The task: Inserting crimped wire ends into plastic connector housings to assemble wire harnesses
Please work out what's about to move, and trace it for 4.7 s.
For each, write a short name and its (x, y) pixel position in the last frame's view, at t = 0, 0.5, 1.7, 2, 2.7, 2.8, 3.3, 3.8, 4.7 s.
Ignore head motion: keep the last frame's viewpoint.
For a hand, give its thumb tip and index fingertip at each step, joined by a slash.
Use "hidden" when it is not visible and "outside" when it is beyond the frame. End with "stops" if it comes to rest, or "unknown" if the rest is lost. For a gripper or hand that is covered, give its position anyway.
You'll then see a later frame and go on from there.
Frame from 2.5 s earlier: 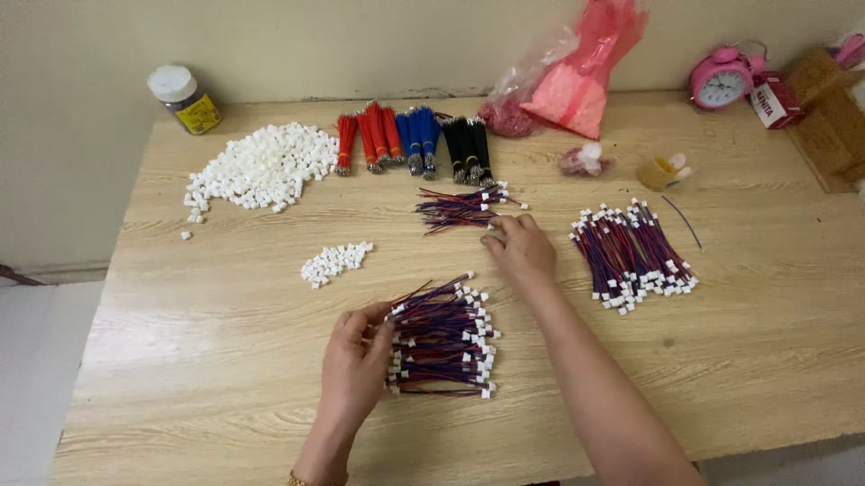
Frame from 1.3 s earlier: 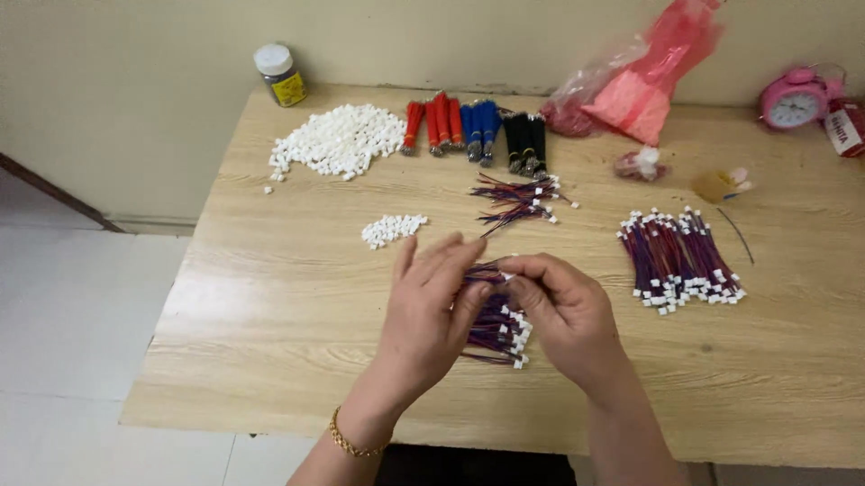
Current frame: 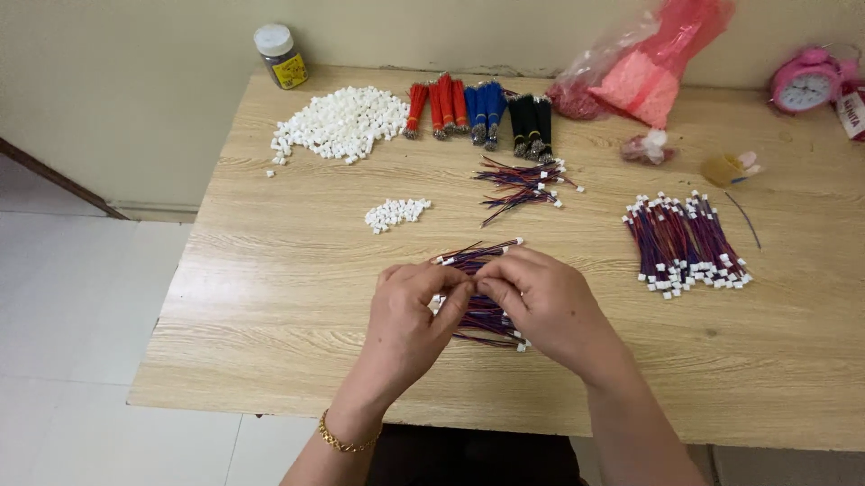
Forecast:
red, blue and black wire harness with white plug: (473, 281) (475, 273) (469, 262) (468, 266) (495, 265) (496, 264) (497, 253) (482, 292) (485, 299)
small white connector housing: hidden hidden hidden hidden hidden hidden (433, 217) (458, 285) (469, 295)
left hand: (471, 288)/(472, 285) (462, 273)/(467, 271) (458, 260)/(466, 258) (457, 264)/(467, 264) (434, 206)/(425, 195) (437, 208)/(426, 204) (435, 220)/(439, 215) (449, 287)/(455, 275) (464, 295)/(467, 290)
right hand: (483, 280)/(479, 283) (489, 270)/(483, 276) (481, 266)/(476, 273) (479, 271)/(473, 276) (487, 266)/(488, 269) (489, 263)/(489, 269) (489, 254)/(486, 261) (484, 294)/(482, 299) (484, 300)/(484, 303)

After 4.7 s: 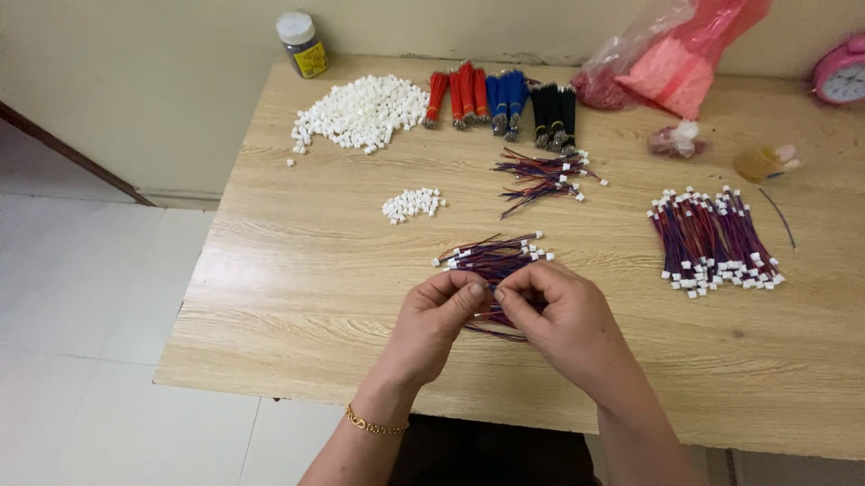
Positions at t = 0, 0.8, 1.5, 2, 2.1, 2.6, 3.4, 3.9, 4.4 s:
small white connector housing: (487, 288) (483, 291) (479, 288) (480, 287) (480, 288) (486, 292) (470, 277) (473, 281) (477, 285)
left hand: (481, 288)/(485, 283) (476, 288)/(478, 293) (468, 284)/(478, 278) (470, 287)/(480, 279) (471, 286)/(481, 280) (479, 290)/(486, 284) (461, 277)/(469, 270) (463, 281)/(471, 276) (467, 284)/(474, 278)
right hand: (501, 294)/(502, 296) (496, 300)/(493, 301) (501, 296)/(498, 298) (504, 296)/(499, 301) (504, 299)/(499, 301) (499, 294)/(498, 302) (489, 289)/(479, 288) (496, 288)/(498, 290) (502, 289)/(501, 291)

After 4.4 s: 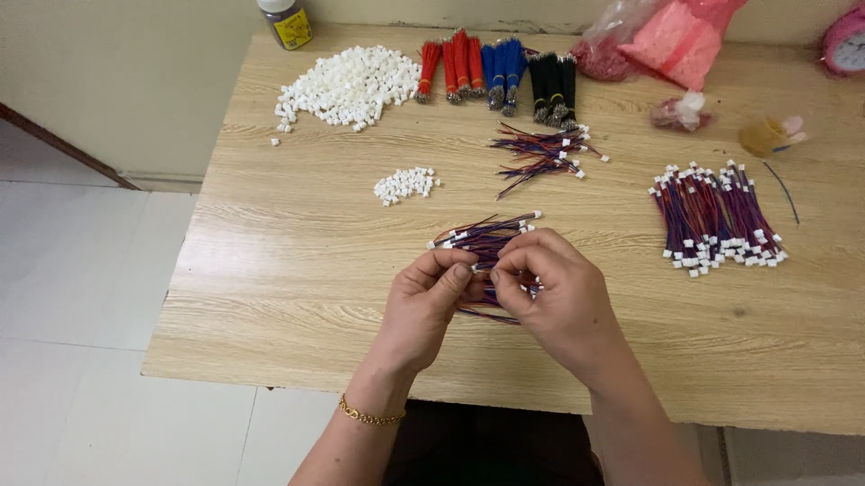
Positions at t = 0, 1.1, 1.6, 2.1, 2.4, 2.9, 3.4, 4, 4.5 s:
red, blue and black wire harness with white plug: hidden (549, 160) (565, 136) (518, 252) (503, 263) (525, 254) (486, 269) (487, 262) (487, 260)
left hand: (463, 268)/(470, 262) (458, 250)/(461, 242) (456, 242)/(455, 221) (511, 264)/(521, 239) (507, 270)/(516, 263) (461, 272)/(468, 271) (477, 279)/(483, 281) (479, 262)/(482, 261) (474, 261)/(477, 266)
right hand: (500, 273)/(499, 277) (579, 162)/(584, 164) (606, 138)/(605, 129) (531, 273)/(527, 264) (530, 280)/(527, 257) (591, 248)/(597, 231) (493, 273)/(489, 266) (494, 269)/(490, 266) (496, 265)/(491, 267)

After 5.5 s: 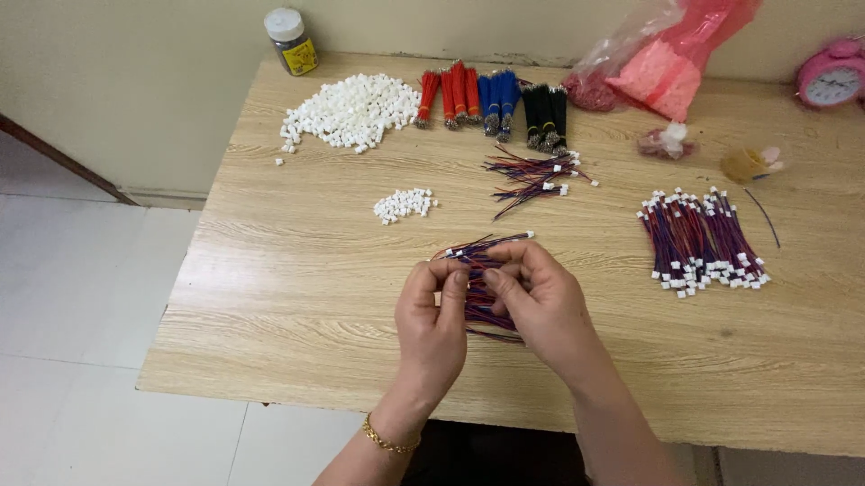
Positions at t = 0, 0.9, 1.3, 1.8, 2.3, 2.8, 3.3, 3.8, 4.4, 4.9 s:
red, blue and black wire harness with white plug: (476, 274) (475, 273) (476, 274) (495, 244) (499, 250) (487, 276) stops
small white connector housing: hidden hidden hidden hidden (465, 214) (462, 265) (465, 269) stops
left hand: (454, 270)/(465, 270) (449, 266)/(463, 260) (458, 270)/(463, 260) (438, 209)/(436, 196) (463, 219)/(463, 208) (453, 264)/(461, 254) (454, 268)/(462, 260) (456, 272)/(463, 264) stops
right hand: (489, 274)/(486, 258) (490, 281)/(485, 282) (481, 277)/(482, 280) (499, 244)/(495, 245) (502, 242)/(498, 247) (487, 270)/(491, 277) stops

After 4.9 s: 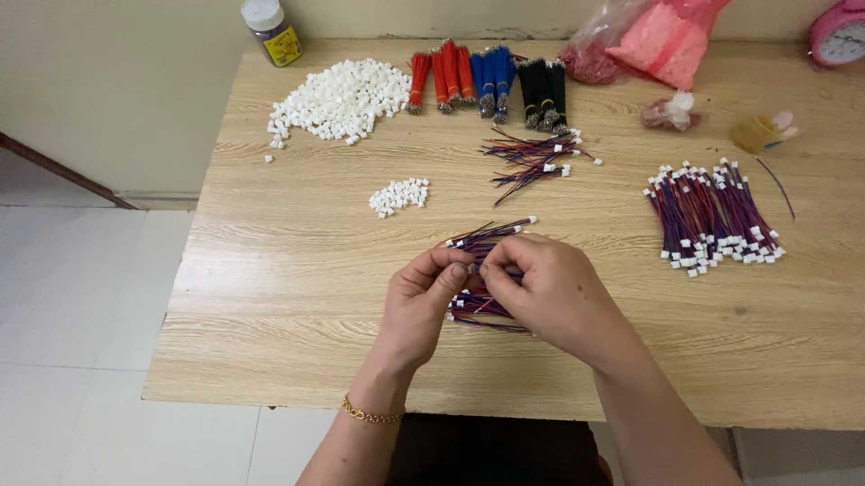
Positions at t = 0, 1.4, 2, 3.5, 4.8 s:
left hand: (461, 266)/(469, 259) (457, 259)/(465, 254) (457, 260)/(463, 253) (450, 228)/(505, 245) (497, 273)/(503, 312)
right hand: (487, 271)/(493, 278) (488, 267)/(493, 273) (482, 257)/(492, 263) (492, 281)/(459, 286) (482, 393)/(432, 280)

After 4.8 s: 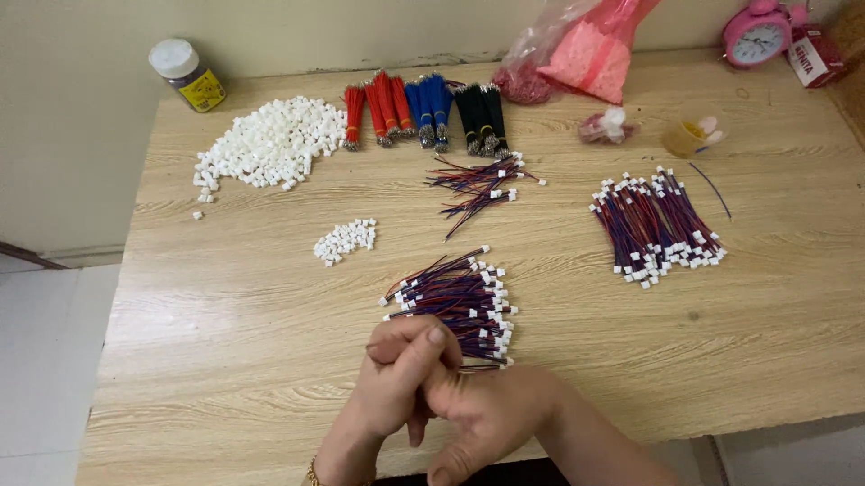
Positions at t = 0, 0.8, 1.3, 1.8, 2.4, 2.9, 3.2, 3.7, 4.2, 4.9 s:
red, blue and black wire harness with white plug: hidden hidden hidden hidden (467, 192) (433, 260) (428, 290) (438, 296) (432, 310) (428, 309)
left hand: (444, 330)/(456, 368) outside/(531, 424) (431, 301)/(425, 335) (387, 291)/(401, 333) (392, 286)/(418, 312) (432, 262)/(423, 233) (432, 298)/(436, 287) (415, 310)/(426, 306) (403, 321)/(411, 316) (409, 304)/(421, 300)
right hand: (436, 481)/(376, 345) (450, 334)/(440, 389) (458, 219)/(450, 224) (498, 186)/(486, 223) (483, 192)/(487, 188) (445, 263)/(447, 238) (445, 292)/(436, 266) (473, 297)/(477, 250) (475, 290)/(463, 261) (441, 306)/(440, 315)

